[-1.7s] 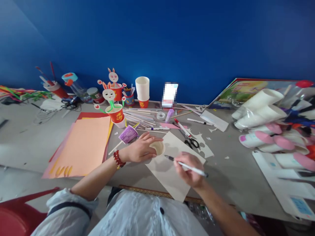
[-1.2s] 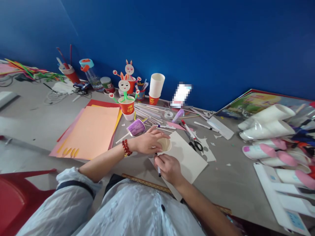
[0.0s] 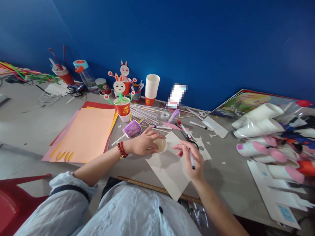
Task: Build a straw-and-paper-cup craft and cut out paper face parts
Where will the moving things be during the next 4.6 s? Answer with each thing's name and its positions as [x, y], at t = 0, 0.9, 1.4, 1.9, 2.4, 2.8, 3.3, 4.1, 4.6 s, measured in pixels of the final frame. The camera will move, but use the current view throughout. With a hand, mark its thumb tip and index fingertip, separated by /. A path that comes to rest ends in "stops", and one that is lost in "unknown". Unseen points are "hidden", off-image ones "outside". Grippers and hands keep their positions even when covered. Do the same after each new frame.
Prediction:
white marker with black tip: [191, 158] [168, 141] [167, 143] [168, 142] [178, 129] [154, 121] [148, 129] [145, 131] [146, 135]
left hand: [158, 152]/[157, 153] [158, 152]/[159, 151] [155, 162]/[157, 156] [163, 166]/[155, 160] [162, 168]/[154, 162] stops
right hand: [182, 148]/[178, 144] [166, 142]/[164, 139] [166, 142]/[164, 140] [166, 142]/[164, 140] [171, 128]/[166, 124] [150, 126]/[151, 127] [148, 133]/[148, 134] [147, 135]/[147, 136] [148, 138]/[148, 140]

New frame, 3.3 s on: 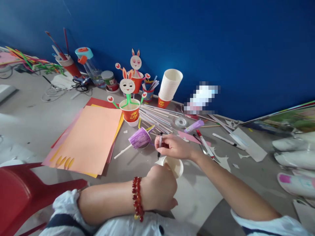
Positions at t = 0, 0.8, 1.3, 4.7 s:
small white paper cup: [173, 167] [173, 166] [173, 168] [177, 176]
white marker with black tip: [160, 144] [155, 147] [156, 152] [159, 143]
left hand: [177, 205]/[163, 187] [176, 205]/[162, 187] [176, 203]/[161, 187] [166, 199]/[165, 201]
right hand: [160, 150]/[160, 151] [157, 153]/[157, 155] [158, 156]/[158, 158] [158, 153]/[158, 153]

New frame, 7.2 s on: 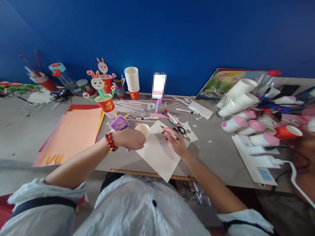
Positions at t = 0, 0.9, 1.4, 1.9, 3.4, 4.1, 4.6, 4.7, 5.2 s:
small white paper cup: [143, 131] [144, 96] [165, 88] [177, 102] [174, 104] stops
white marker with black tip: [170, 134] [185, 131] [203, 127] [208, 124] [181, 119] [186, 120] [182, 123] [177, 122] [167, 116]
left hand: [141, 143]/[136, 146] [148, 105]/[147, 108] [162, 98]/[173, 88] [176, 114]/[183, 108] [169, 118]/[168, 113] [166, 121]/[166, 123] [155, 118]/[155, 115] [149, 120]/[149, 116] [142, 151]/[142, 135]
right hand: [167, 132]/[163, 129] [181, 131]/[179, 125] [195, 127]/[193, 123] [197, 127]/[198, 120] [177, 116]/[176, 117] [183, 118]/[184, 119] [174, 120]/[171, 119] [171, 122]/[167, 119] [166, 127]/[160, 125]

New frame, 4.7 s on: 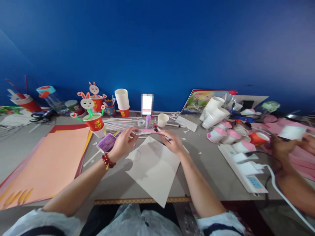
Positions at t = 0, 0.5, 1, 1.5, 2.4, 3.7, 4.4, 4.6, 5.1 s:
white marker with black tip: [163, 135] [154, 130] [154, 130] [154, 130] [154, 130] hidden hidden hidden hidden
white paper sheet: [154, 168] [154, 168] [154, 168] [154, 168] [154, 168] [152, 158] [125, 98] [119, 104] [130, 110]
black-handled scissors: [166, 140] [166, 140] [166, 140] [167, 142] [170, 141] [137, 136] [157, 150] [142, 153] [143, 148]
left hand: [140, 136]/[140, 132] [134, 171]/[132, 152] [132, 170]/[134, 151] [131, 168]/[135, 149] [132, 169]/[137, 151] [138, 151]/[131, 157] [117, 131]/[122, 137] [118, 131]/[122, 135] [128, 136]/[134, 146]
right hand: [161, 137]/[157, 134] [157, 143]/[151, 141] [162, 142]/[156, 137] [172, 144]/[174, 143] [175, 146]/[177, 141] [159, 133]/[154, 125] [159, 156]/[158, 152] [146, 158]/[149, 157] [149, 155]/[149, 157]

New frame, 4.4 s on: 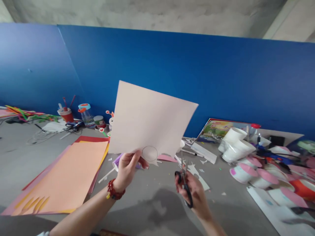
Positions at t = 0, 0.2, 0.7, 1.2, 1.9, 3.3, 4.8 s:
white paper sheet: [152, 123] [146, 126] [152, 133] [152, 136] [152, 136] [154, 135] [158, 134]
black-handled scissors: [183, 179] [168, 179] [167, 177] [166, 178] [167, 178] [167, 177] [169, 178]
left hand: [140, 151]/[143, 157] [140, 150]/[142, 156] [148, 157]/[152, 169] [150, 160]/[155, 174] [148, 161]/[154, 175] [147, 159]/[153, 174] [147, 158]/[150, 175]
right hand: [180, 186]/[176, 181] [166, 186]/[166, 185] [168, 183]/[165, 186] [166, 181]/[167, 187] [165, 180]/[167, 187] [165, 180]/[170, 187] [165, 183]/[175, 186]

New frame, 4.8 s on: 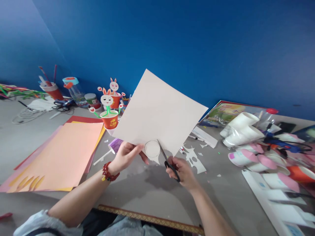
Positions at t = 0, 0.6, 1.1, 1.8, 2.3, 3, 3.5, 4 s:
white paper sheet: [158, 117] [160, 117] [159, 120] [163, 122] [167, 124] [167, 127] stops
left hand: [144, 144]/[147, 161] [144, 142]/[143, 161] [144, 144]/[143, 158] [146, 145]/[144, 159] [144, 139]/[144, 146] [146, 142]/[145, 150] stops
right hand: [163, 168]/[173, 170] [164, 168]/[175, 171] [162, 170]/[173, 172] [161, 171]/[171, 171] [160, 168]/[167, 173] stops

